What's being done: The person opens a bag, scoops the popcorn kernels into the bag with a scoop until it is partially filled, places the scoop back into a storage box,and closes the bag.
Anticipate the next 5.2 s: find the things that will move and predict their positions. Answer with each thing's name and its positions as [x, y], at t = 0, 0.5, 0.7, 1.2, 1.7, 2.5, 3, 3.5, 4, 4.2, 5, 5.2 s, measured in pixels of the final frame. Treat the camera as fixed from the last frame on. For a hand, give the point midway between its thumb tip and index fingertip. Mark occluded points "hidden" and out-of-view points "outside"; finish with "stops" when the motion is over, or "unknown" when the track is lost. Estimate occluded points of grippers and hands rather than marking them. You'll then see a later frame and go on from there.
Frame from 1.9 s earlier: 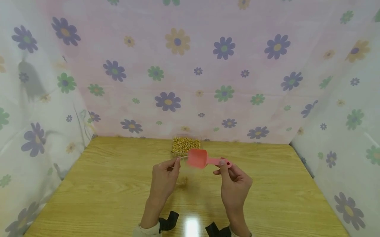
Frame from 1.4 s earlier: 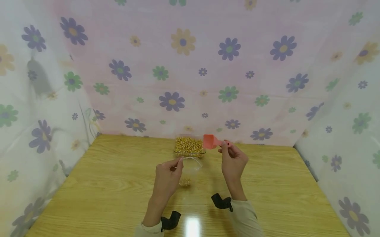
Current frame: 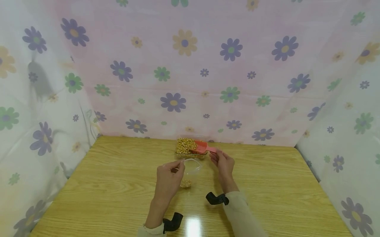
pink plastic scoop: [203, 148] [202, 145] [203, 145] [203, 152] [206, 159] [208, 165] [204, 167] [205, 166] stops
right hand: [212, 149] [214, 149] [215, 149] [218, 155] [222, 162] stops

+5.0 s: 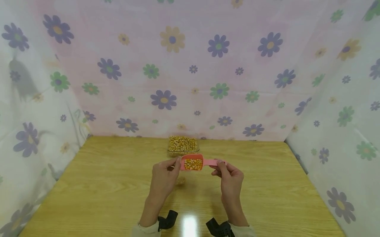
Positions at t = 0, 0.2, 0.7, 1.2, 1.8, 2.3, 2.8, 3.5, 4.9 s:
pink plastic scoop: [197, 162] [198, 162] [198, 163] [198, 163] [197, 163] [197, 163] [197, 163] [198, 163] [205, 144]
right hand: [213, 161] [213, 160] [213, 161] [213, 160] [212, 160] [211, 160] [211, 160] [211, 160] [212, 146]

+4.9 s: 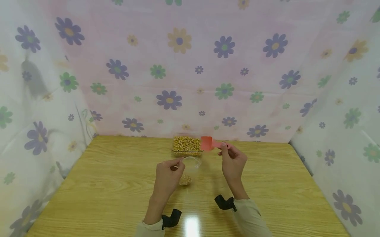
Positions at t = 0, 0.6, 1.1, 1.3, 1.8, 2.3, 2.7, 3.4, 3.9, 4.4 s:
pink plastic scoop: [210, 144] [198, 145] [199, 146] [199, 146] [197, 143] [197, 143] [199, 148] [207, 160] [208, 162] [204, 163]
right hand: [217, 145] [203, 142] [208, 145] [209, 146] [209, 146] [210, 148] [213, 153] [224, 165] [225, 165] [221, 164]

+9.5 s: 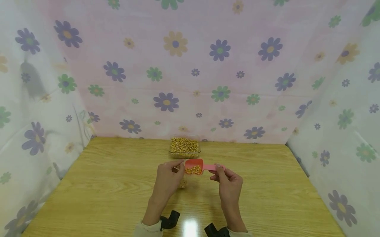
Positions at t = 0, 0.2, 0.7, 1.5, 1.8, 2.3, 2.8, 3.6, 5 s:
pink plastic scoop: [199, 167] [199, 166] [198, 166] [198, 166] [198, 166] [197, 166] [201, 159] [203, 145] [195, 147]
right hand: [212, 165] [212, 165] [211, 165] [210, 164] [209, 164] [209, 164] [211, 159] [204, 145] [204, 149]

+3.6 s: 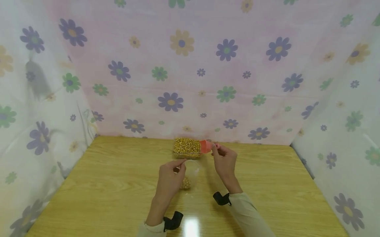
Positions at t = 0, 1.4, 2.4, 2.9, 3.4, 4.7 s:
pink plastic scoop: [208, 146] [198, 147] [199, 150] [202, 157] [204, 161] [202, 167]
right hand: [209, 146] [208, 149] [212, 155] [216, 160] [219, 164] [218, 166]

